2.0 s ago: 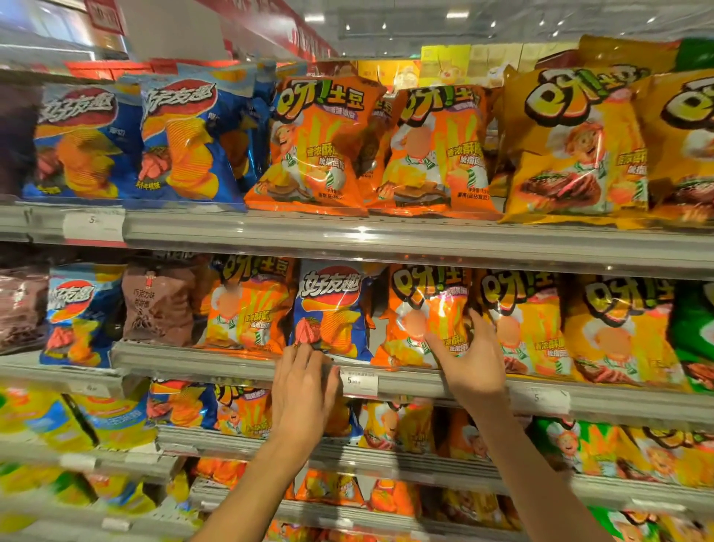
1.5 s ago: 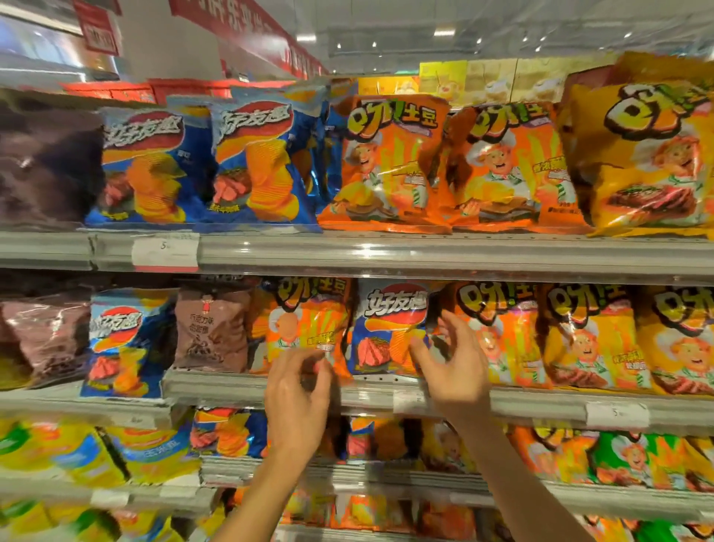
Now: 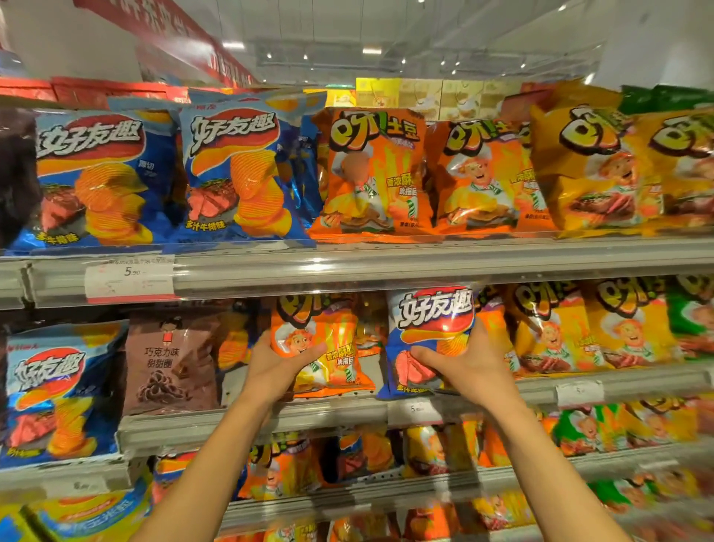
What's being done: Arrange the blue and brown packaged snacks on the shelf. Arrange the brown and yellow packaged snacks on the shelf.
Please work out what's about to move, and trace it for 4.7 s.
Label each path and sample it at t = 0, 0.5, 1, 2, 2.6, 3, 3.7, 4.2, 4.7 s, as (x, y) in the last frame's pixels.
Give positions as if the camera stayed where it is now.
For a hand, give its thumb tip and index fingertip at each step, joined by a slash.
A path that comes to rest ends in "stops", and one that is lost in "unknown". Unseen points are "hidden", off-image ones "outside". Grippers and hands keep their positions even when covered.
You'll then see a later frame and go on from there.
orange potato stick bag: (320, 344) (378, 339) (358, 341) (381, 339) stops
blue chip bag: (431, 339) (505, 358) (438, 366) (280, 342) (282, 345) (270, 345) stops
blue chip bag: (60, 391) (60, 391) (60, 391) (60, 391) (60, 391) (60, 391) (73, 389) (92, 384) (77, 382)
brown chocolate ring snack bag: (172, 363) (172, 363) (172, 363) (172, 363) (172, 363) (172, 363) (181, 361) (181, 361) (194, 359)
left hand: (327, 343)/(298, 325) (390, 348)/(373, 330) (372, 362)/(345, 342) (218, 432)/(222, 429) (226, 422)/(222, 424) (207, 432)/(209, 413) (40, 429)/(13, 400) (58, 426)/(51, 402) (28, 410)/(31, 388)
right hand: (409, 348)/(448, 321) (487, 386)/(500, 359) (414, 401)/(431, 368) (254, 355)/(303, 324) (256, 363)/(309, 335) (253, 361)/(295, 325) (126, 389)/(206, 344) (130, 383)/(187, 349) (147, 379)/(191, 349)

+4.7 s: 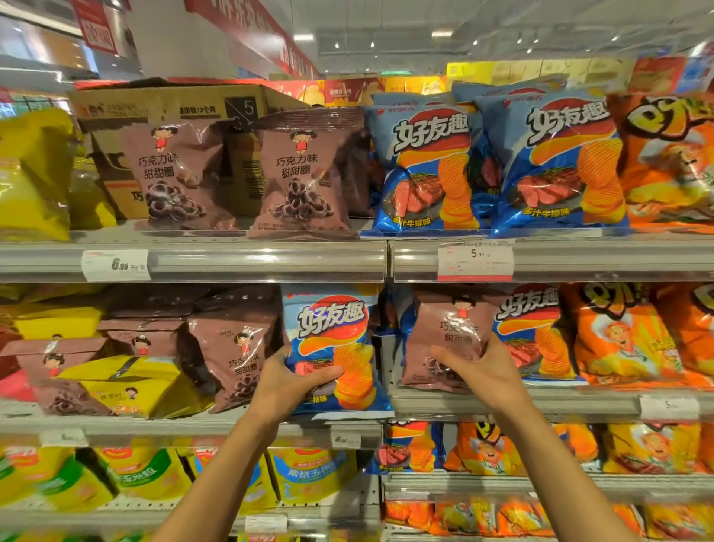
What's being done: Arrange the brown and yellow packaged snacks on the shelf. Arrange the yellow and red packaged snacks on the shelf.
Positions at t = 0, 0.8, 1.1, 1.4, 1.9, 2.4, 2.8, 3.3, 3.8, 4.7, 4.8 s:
blue chip bag: (334, 350) (427, 333) (427, 331) (443, 332) stops
brown chocolate ring snack bag: (448, 338) (568, 397) (520, 392) (433, 376) (325, 359) (327, 368) (329, 364) (339, 369) stops
brown chocolate ring snack bag: (58, 375) (58, 375) (58, 375) (58, 375) (58, 375) (58, 375) (58, 375) (58, 375) (58, 375) (38, 372) (41, 372)
yellow snack bag: (134, 387) (134, 387) (134, 387) (134, 387) (134, 387) (134, 387) (134, 387) (134, 387) (134, 387) (148, 375) (147, 375)
left hand: (338, 370)/(323, 352) (441, 357)/(419, 335) (441, 359)/(415, 338) (345, 368)/(341, 371) (267, 423)/(264, 427) (267, 419)/(265, 423) (267, 421)/(267, 424) (187, 432)/(190, 431) (28, 435)/(20, 428) (68, 396)/(56, 366) (70, 398)/(63, 362)
right hand: (431, 352)/(453, 329) (552, 418)/(568, 389) (502, 414)/(521, 385) (410, 405)/(435, 365) (298, 380)/(336, 351) (299, 388)/(335, 384) (310, 395)/(354, 371) (238, 409)/(254, 387) (147, 433)/(190, 394) (119, 397)/(165, 371) (122, 393)/(167, 373)

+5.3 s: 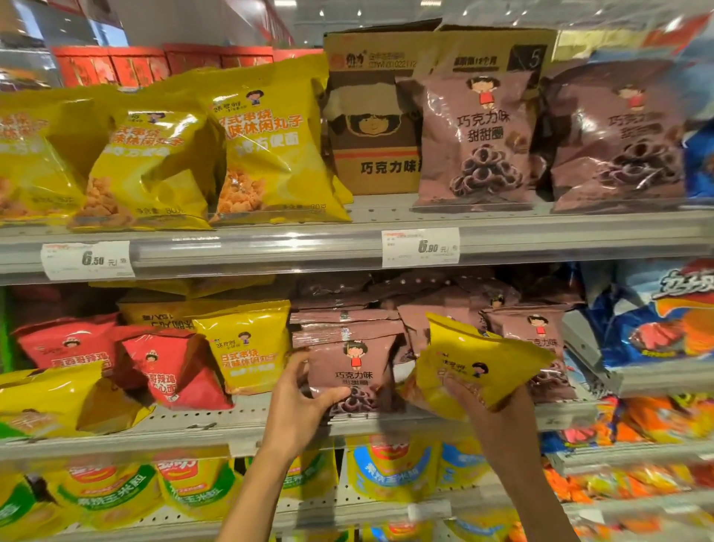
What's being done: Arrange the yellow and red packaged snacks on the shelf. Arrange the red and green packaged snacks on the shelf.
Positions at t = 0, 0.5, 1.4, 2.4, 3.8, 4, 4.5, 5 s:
brown chocolate ring snack bag: (350, 373) (364, 378) (373, 374) stops
yellow snack bag: (474, 368) (465, 396) (271, 372) (280, 374) (314, 373) stops
yellow snack bag: (61, 402) (61, 402) (61, 402) (61, 402) (68, 389) (63, 391) outside (75, 374)
red noodle snack bag: (173, 369) (173, 369) (173, 369) (173, 369) (179, 363) (175, 365) (123, 369) (159, 418)
left hand: (348, 395)/(325, 359) (357, 397)/(340, 373) (174, 447)/(177, 442) (179, 444)/(180, 434) (79, 421)/(71, 385) (76, 424)/(67, 390) (5, 418)/(3, 394) (93, 404)/(89, 377)
right hand: (450, 388)/(470, 355) (447, 423)/(463, 386) (223, 393)/(258, 362) (232, 402)/(271, 372) (150, 384)/(193, 349) (148, 382)/(184, 353) (82, 381)/(141, 356) (120, 426)/(173, 402)

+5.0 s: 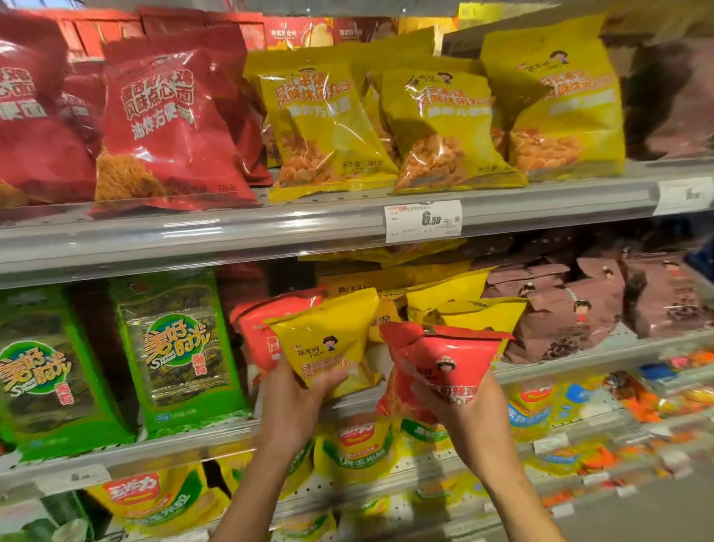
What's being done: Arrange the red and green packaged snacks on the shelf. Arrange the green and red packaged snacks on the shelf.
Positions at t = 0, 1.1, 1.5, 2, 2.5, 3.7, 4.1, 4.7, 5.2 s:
yellow snack bag: (329, 343) (374, 323) stops
red noodle snack bag: (440, 371) (444, 389) (339, 359) (301, 354) (303, 359) (333, 358) stops
green seaweed pack: (178, 349) (178, 349) (178, 349) (178, 349) (178, 349) (178, 349) (167, 352) (94, 403) outside
left hand: (348, 370)/(324, 348) (350, 363)/(347, 364) (245, 420)/(236, 418) (219, 443)/(210, 435) (225, 452)/(212, 442) (66, 476)/(63, 457) (66, 481)/(66, 457) (11, 488)/(11, 469) outside
right hand: (411, 382)/(428, 359) (426, 419)/(437, 381) (312, 384)/(336, 346) (275, 374)/(308, 338) (267, 383)/(310, 346) (174, 387)/(230, 350) (182, 380)/(207, 360) (127, 446)/(140, 419) outside

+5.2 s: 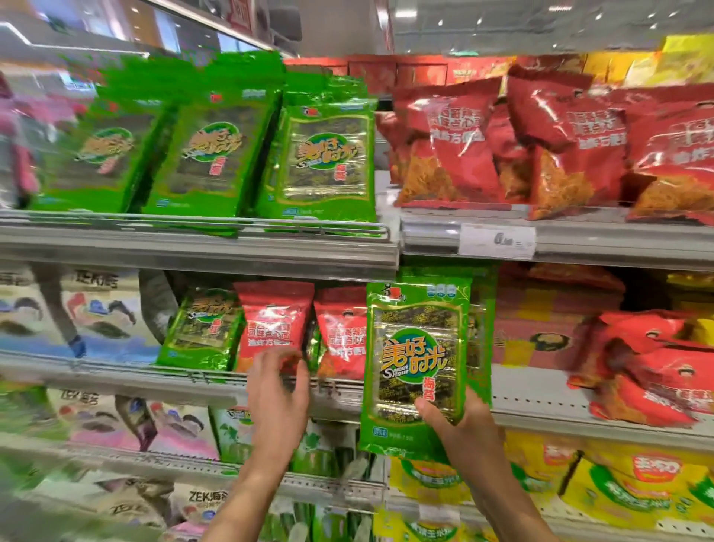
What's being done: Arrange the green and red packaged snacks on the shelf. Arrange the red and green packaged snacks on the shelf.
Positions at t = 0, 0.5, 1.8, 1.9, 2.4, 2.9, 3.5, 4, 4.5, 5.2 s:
green seaweed pack: (416, 367) (439, 387) (380, 358) (367, 348) (351, 326) (352, 327) (348, 333) stops
green seaweed pack: (480, 324) (480, 324) (480, 324) (480, 324) (480, 324) (480, 324) (480, 324) (480, 324) (480, 324) (455, 330)
red noodle snack bag: (343, 332) (355, 333) (292, 370) (272, 374) (232, 389) (270, 385) (473, 355) (539, 346) (539, 351) (546, 353)
left hand: (303, 365)/(301, 354) (372, 371)/(345, 339) (300, 402)/(289, 376) (278, 407)/(270, 380) (236, 416)/(232, 393) (274, 416)/(269, 388) (503, 394)/(469, 355) (572, 380)/(532, 351) (573, 390)/(553, 366) (422, 380)/(408, 367)
right hand: (416, 397)/(428, 387) (435, 426)/(446, 409) (384, 384)/(396, 392) (366, 365)/(378, 357) (345, 332)/(387, 325) (348, 362)/(392, 339) (553, 406)/(552, 447) (575, 417)/(564, 433) (577, 411)/(570, 434) (454, 350)/(466, 335)

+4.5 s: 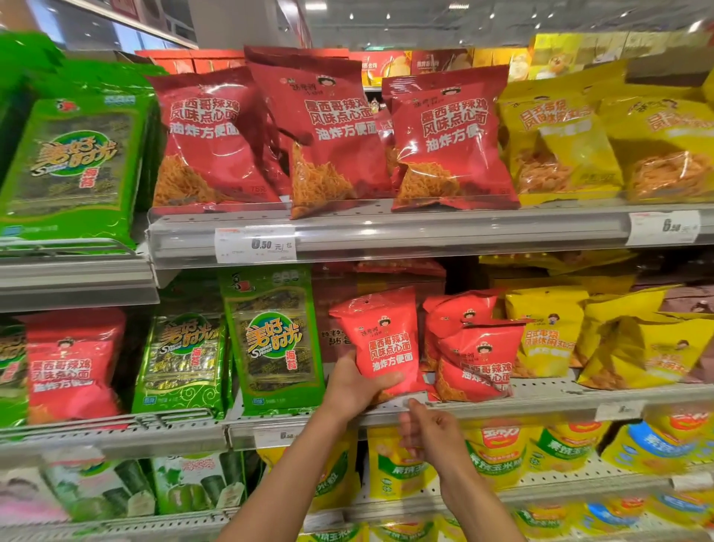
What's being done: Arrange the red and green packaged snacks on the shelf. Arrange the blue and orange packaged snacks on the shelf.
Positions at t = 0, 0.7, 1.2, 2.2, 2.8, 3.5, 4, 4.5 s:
green seaweed pack: (273, 339) (279, 339) (248, 341) (157, 384) (69, 359) (69, 353) stops
red noodle snack bag: (73, 367) (73, 367) (73, 367) (51, 361) outside (10, 411) (203, 351) (283, 355)
left hand: (401, 381)/(387, 359) (231, 401)/(222, 388) (40, 393)/(38, 393) (67, 376)/(60, 361) outside (19, 441)/(19, 415) (216, 376)/(203, 349) (298, 381)/(281, 360)
right hand: (408, 400)/(399, 425) (281, 360)/(304, 340) (258, 353)/(266, 342) (188, 381)/(190, 388) (84, 345)/(136, 336) (141, 366)/(164, 360) (302, 412)/(287, 452) (338, 409)/(321, 428)

